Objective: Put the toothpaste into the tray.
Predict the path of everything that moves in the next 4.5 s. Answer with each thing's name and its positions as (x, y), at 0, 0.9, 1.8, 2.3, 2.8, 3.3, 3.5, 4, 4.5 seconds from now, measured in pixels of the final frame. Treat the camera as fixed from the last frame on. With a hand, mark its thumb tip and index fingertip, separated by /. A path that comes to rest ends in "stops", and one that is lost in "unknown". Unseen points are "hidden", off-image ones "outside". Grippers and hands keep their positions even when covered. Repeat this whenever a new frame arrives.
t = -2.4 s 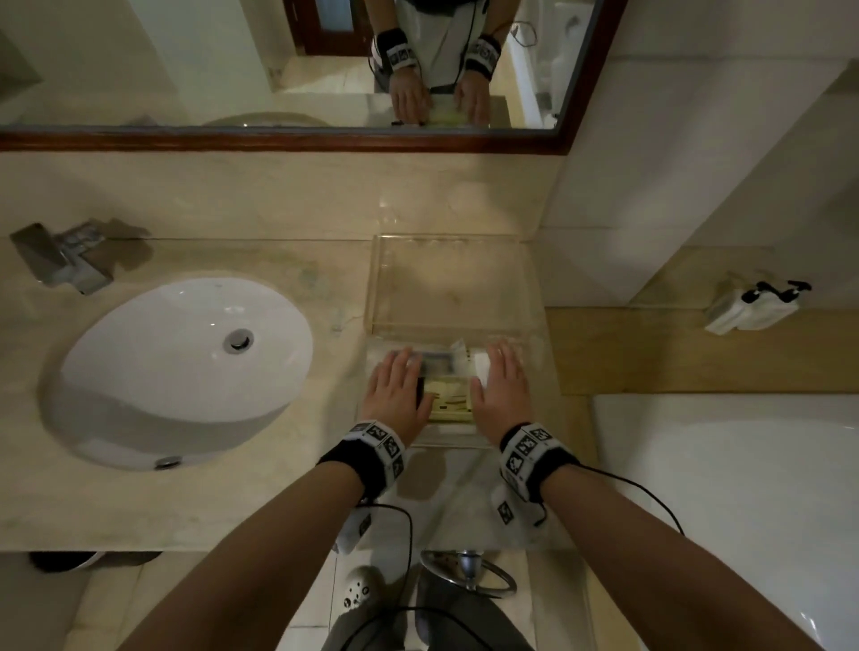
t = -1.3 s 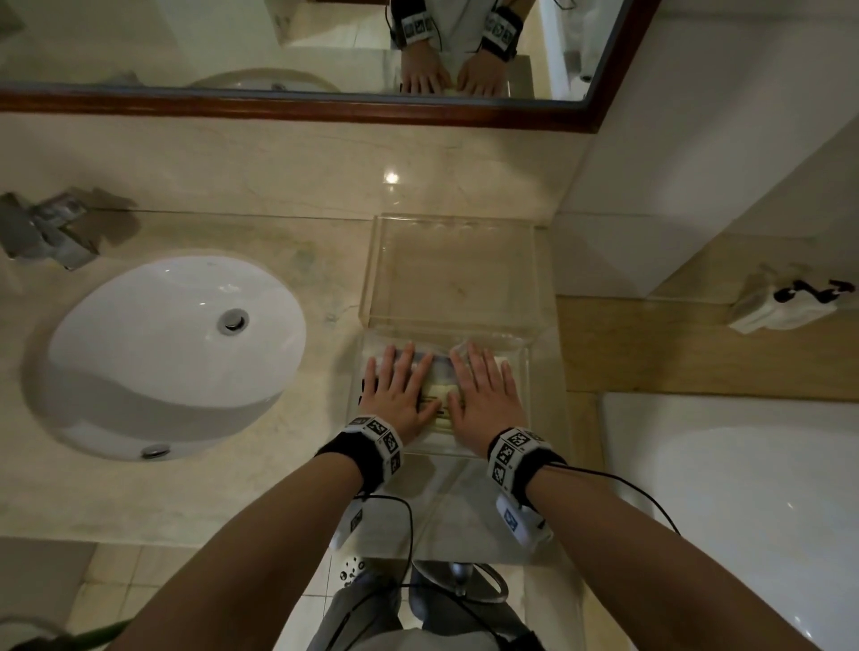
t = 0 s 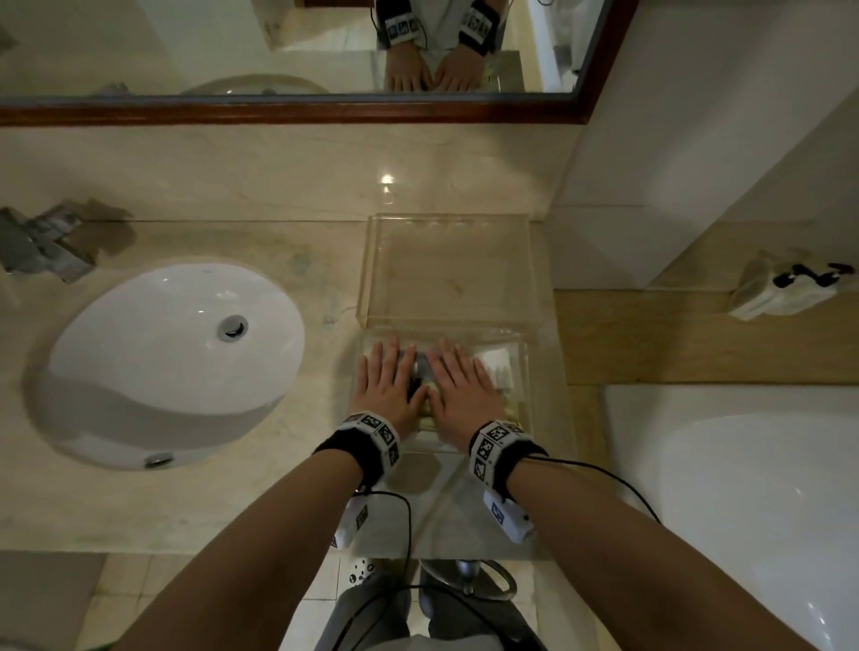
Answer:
left hand: (427, 384)/(410, 343) (409, 388)/(381, 347) (417, 388)/(421, 360) (475, 385)/(485, 352) (449, 377)/(465, 342) (425, 420)/(408, 434) (423, 430)/(406, 441) (411, 412)/(410, 389) (394, 412)/(393, 391)
right hand: (430, 386)/(431, 347) (470, 382)/(499, 347) (517, 388)/(529, 362) (519, 390)/(525, 364) (504, 396)/(501, 365) (456, 426)/(458, 429) (456, 429)/(458, 431) (450, 410)/(446, 398) (441, 403)/(436, 391)

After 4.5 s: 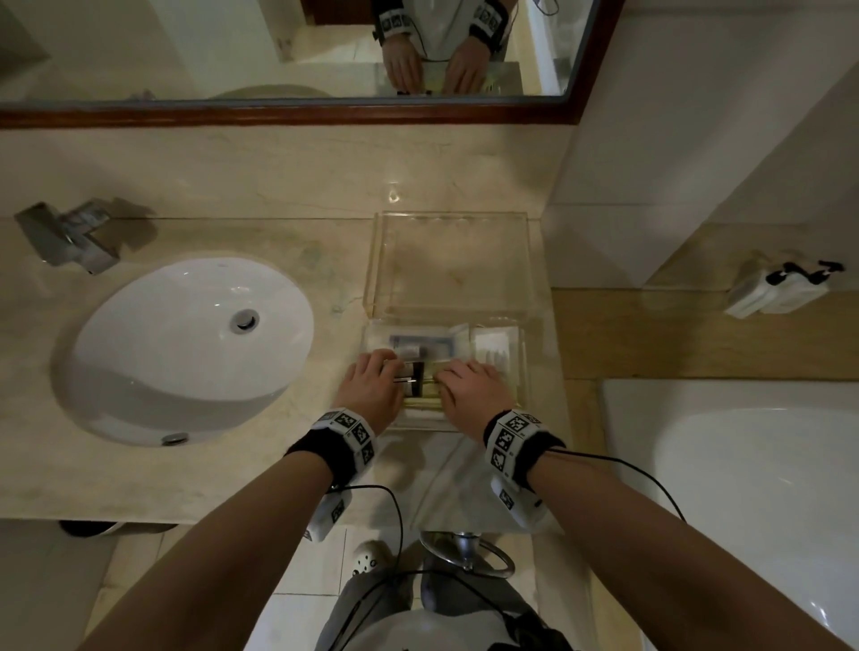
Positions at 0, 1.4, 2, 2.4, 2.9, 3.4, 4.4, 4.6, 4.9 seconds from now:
left hand: (398, 392)/(397, 373) (407, 394)/(420, 378) (410, 365)/(415, 351) (412, 364)/(417, 348) (417, 372)/(426, 344) (407, 368)/(396, 326) (398, 411)/(382, 395) (390, 421)/(381, 418) (389, 407)/(389, 403)
right hand: (442, 383)/(437, 373) (456, 384)/(455, 375) (462, 390)/(458, 384) (469, 384)/(461, 373) (453, 371)/(454, 337) (492, 373)/(502, 342) (490, 416)/(508, 378) (480, 423)/(481, 413) (477, 416)/(476, 414)

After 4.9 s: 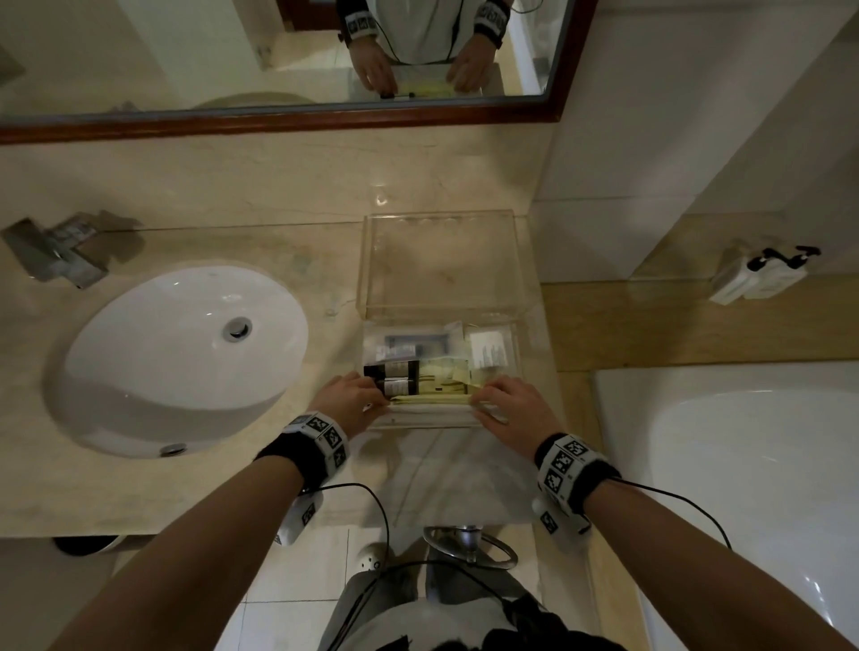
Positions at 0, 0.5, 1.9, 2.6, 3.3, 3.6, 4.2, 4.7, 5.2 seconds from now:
clear plastic tray of toiletries: (440, 373) (441, 373) (435, 346) (436, 340) (438, 329) (439, 328) (438, 330) (436, 328) (437, 313)
left hand: (386, 406)/(387, 403) (364, 373)/(354, 364) (366, 335)/(364, 341) (371, 319)/(364, 332) (392, 309)/(371, 327) (395, 309)/(377, 329) (388, 312)/(368, 351) (380, 333)/(372, 376) (373, 308)/(375, 345)
right hand: (473, 411)/(472, 408) (518, 371)/(523, 360) (509, 335)/(512, 342) (482, 315)/(523, 319) (478, 300)/(522, 305) (448, 309)/(524, 304) (469, 310)/(534, 317) (483, 322)/(536, 334) (479, 312)/(536, 328)

